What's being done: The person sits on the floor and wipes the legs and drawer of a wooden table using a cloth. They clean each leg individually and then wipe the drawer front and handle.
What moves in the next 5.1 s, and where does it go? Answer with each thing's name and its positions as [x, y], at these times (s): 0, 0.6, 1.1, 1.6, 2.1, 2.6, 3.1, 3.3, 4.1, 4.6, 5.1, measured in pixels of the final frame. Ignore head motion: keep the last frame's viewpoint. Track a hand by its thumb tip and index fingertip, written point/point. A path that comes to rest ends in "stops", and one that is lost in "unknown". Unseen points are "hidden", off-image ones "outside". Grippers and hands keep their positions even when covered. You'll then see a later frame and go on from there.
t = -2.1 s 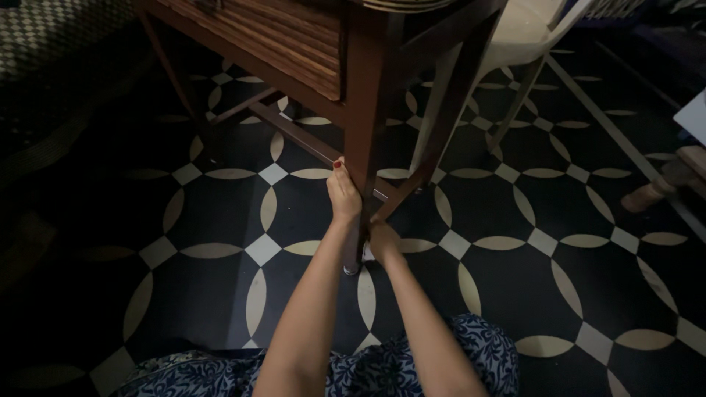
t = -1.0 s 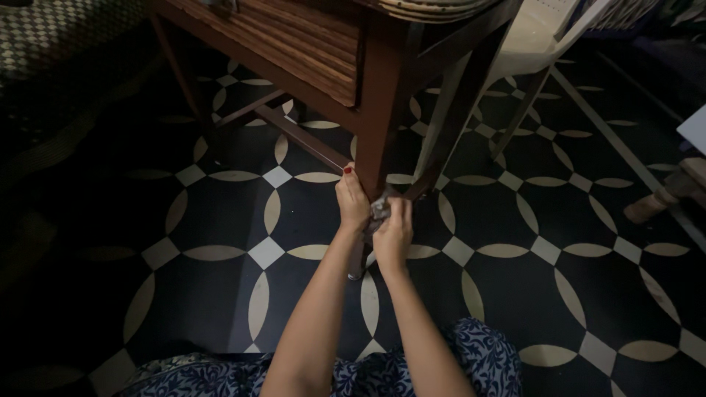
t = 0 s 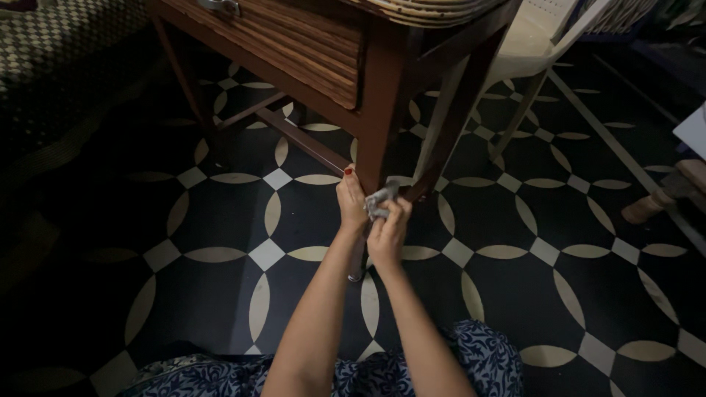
small grey cloth: [381, 200] [382, 223] [393, 197] [395, 205] [380, 200] [367, 196] [373, 184] [376, 182] [387, 170] [393, 171] [396, 166]
wooden table with drawer: [334, 79] [334, 79] [333, 53] [324, 59] [318, 49] [276, 30] [278, 26] [286, 35] [273, 31] [267, 37] [266, 40]
left hand: [346, 169]/[368, 172] [350, 169]/[366, 173] [223, 38]/[255, 40] [230, 59]/[253, 55] [227, 59]/[253, 51] [222, 61]/[253, 51] [203, 70]/[188, 66] [171, 76]/[122, 60] [160, 79]/[139, 72] [135, 89]/[114, 79] [123, 107]/[87, 96]
right hand: [382, 216]/[384, 204] [376, 228]/[387, 206] [352, 212]/[384, 197] [358, 214]/[387, 194] [357, 212]/[377, 195] [361, 211]/[385, 191] [362, 201]/[391, 186] [375, 195]/[406, 191] [378, 184]/[411, 172] [387, 185]/[414, 168] [393, 181]/[416, 164]

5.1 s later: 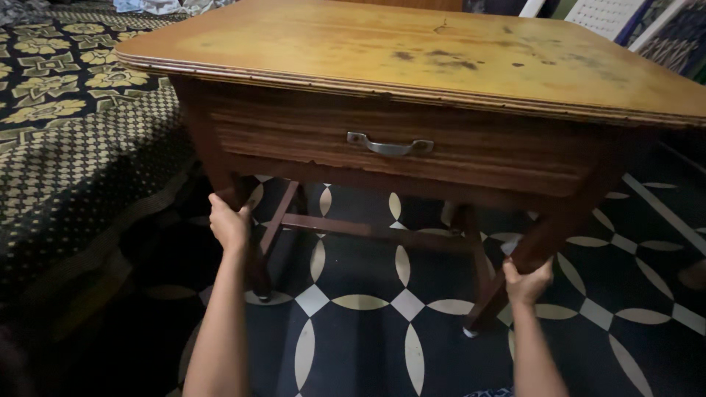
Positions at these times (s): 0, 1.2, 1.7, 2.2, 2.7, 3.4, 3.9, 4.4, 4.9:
small grey cloth: [511, 246] [441, 163] [462, 179] [273, 167] [356, 181] [368, 152] [285, 133] [269, 121] [264, 114]
left hand: [249, 205]/[221, 199] [248, 206]/[209, 181] [256, 199]/[213, 177] [254, 196]/[216, 179] [254, 202]/[218, 179] [367, 190]/[353, 164] [380, 199]/[359, 165] [373, 185]/[363, 151] [366, 190]/[355, 158]
right hand: [509, 259]/[533, 243] [462, 185]/[460, 173] [457, 189]/[453, 176] [251, 180]/[243, 162] [338, 191]/[327, 179] [385, 149]/[376, 131] [298, 141]/[287, 130] [242, 136]/[226, 127] [252, 127]/[228, 114]

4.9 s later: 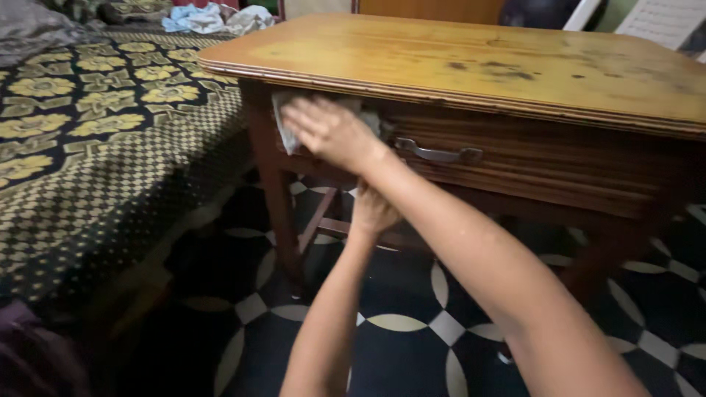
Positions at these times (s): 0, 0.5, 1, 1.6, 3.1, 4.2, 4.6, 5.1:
small grey cloth: [320, 119] [509, 135] [562, 198] [376, 160] [399, 130] [487, 144] [403, 134] [647, 162]
left hand: [410, 195]/[401, 163] [406, 202]/[396, 163] [389, 105]/[392, 72] [352, 74]/[356, 64] [344, 75]/[350, 70] [342, 78]/[347, 70] [339, 83]/[342, 75] [338, 81]/[346, 79]
right hand: [308, 132]/[288, 118] [501, 144]/[474, 124] [546, 208]/[525, 191] [347, 175]/[334, 158] [430, 143]/[415, 111] [516, 142]/[514, 127] [413, 137]/[406, 122] [663, 164]/[671, 148]

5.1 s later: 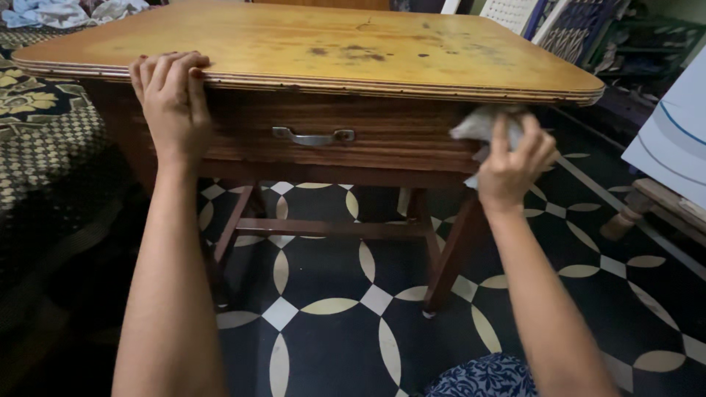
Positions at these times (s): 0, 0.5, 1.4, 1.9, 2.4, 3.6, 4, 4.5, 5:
small grey cloth: [485, 130] [425, 170] [452, 137] [367, 142] [357, 163] [286, 149] [293, 339] [310, 323] [297, 309]
left hand: [193, 71]/[203, 68] [192, 71]/[202, 69] [190, 72]/[199, 71] [189, 73]/[199, 71] [189, 71]/[198, 65] [294, 179]/[293, 152] [252, 147]/[251, 131] [277, 304]/[267, 313] [275, 302]/[279, 295]
right hand: [496, 131]/[499, 117] [437, 175]/[433, 160] [463, 143]/[459, 126] [359, 161]/[357, 140] [362, 177]/[351, 165] [297, 161]/[289, 132] [317, 53]/[318, 39] [331, 81]/[328, 71] [336, 85]/[331, 69]

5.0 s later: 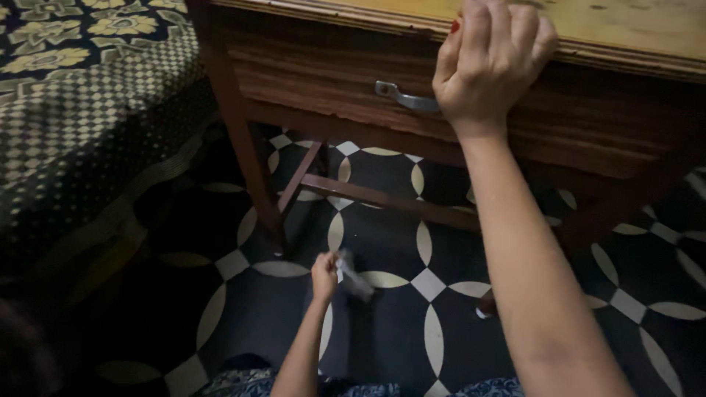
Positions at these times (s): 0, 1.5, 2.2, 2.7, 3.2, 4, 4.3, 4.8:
small grey cloth: [352, 276] [230, 36] [167, 12] [192, 56] [196, 82] [215, 63] [233, 39] [422, 63]
left hand: [332, 264]/[337, 258] [269, 59]/[245, 31] [218, 32]/[196, 20] [229, 83]/[209, 61] [235, 105]/[216, 85] [274, 80]/[230, 68] [292, 49]/[281, 43] [442, 102]/[444, 75]
right hand: [466, 32]/[465, 9] [450, 31]/[461, 10] [452, 34]/[459, 12] [450, 36]/[460, 19] [446, 36]/[457, 19] [448, 36]/[459, 11] [451, 39]/[461, 12] [477, 24]/[485, 17]

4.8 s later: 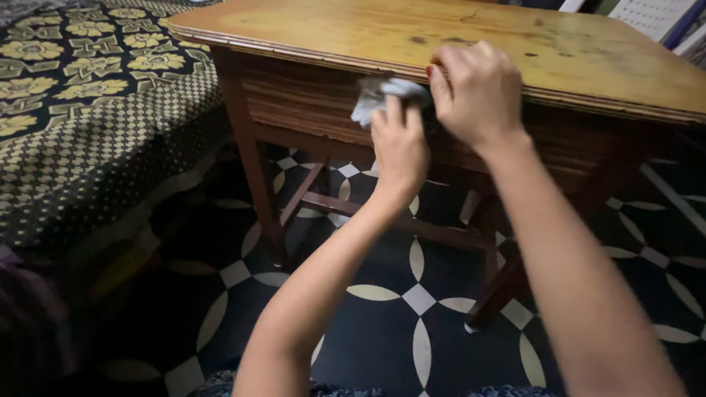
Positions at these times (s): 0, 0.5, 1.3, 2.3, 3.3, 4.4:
small grey cloth: [386, 97] [333, 98] [391, 152] [483, 134] [282, 134] [406, 266]
left hand: [413, 126]/[413, 106] [338, 125]/[345, 103] [392, 165]/[397, 160] [510, 146]/[513, 131] [292, 156]/[298, 145] [420, 297]/[412, 266]
right hand: [433, 69]/[439, 63] [442, 64]/[455, 61] [453, 67]/[459, 69] [585, 163]/[602, 136] [529, 214]/[561, 202] [418, 291]/[418, 278]

